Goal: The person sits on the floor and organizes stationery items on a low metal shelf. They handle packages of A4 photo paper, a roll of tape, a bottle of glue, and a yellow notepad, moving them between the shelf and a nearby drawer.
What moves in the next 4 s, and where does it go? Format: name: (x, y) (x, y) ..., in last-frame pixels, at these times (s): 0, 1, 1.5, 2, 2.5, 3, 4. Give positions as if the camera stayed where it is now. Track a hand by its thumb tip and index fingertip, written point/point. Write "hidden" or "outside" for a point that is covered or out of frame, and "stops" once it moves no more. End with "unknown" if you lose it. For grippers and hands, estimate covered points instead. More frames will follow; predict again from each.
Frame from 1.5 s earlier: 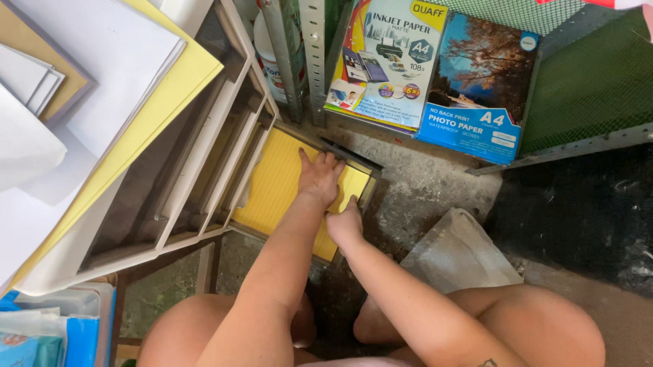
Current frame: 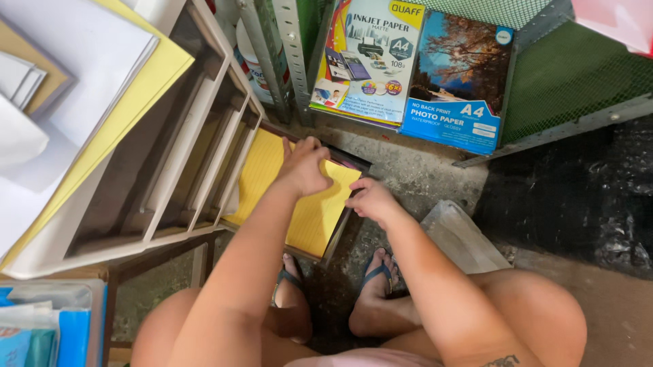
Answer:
yellow lined notepad: (291, 194) (341, 185) (356, 195) (330, 197) (327, 203) (338, 209) (363, 176)
white paper scrap: (233, 199) (270, 166) (286, 175) (348, 182) outside outside outside
left hand: (333, 184)/(327, 164) (294, 191)/(280, 183) (286, 210)/(269, 195) (317, 213)/(309, 200) outside (285, 158)/(287, 124) (348, 150)/(347, 150)
right hand: (345, 202)/(352, 187) (393, 181)/(393, 168) (414, 192)/(419, 176) (386, 196)/(394, 181) (387, 208)/(383, 198) (390, 206)/(386, 193) (417, 176)/(447, 172)

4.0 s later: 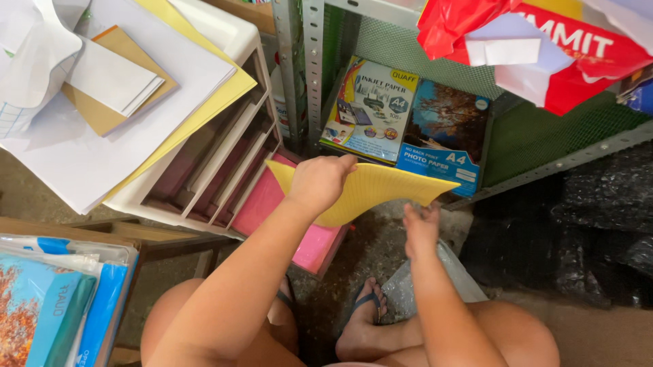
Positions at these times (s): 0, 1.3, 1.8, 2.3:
yellow lined notepad: (362, 190) (369, 127) (373, 116) (376, 108)
left hand: (352, 167)/(351, 169) (329, 149)/(328, 149) (330, 145)/(329, 147) (333, 143)/(329, 147)
right hand: (408, 204)/(434, 206) (400, 147)/(407, 148) (397, 164)/(405, 161) (398, 158)/(406, 155)

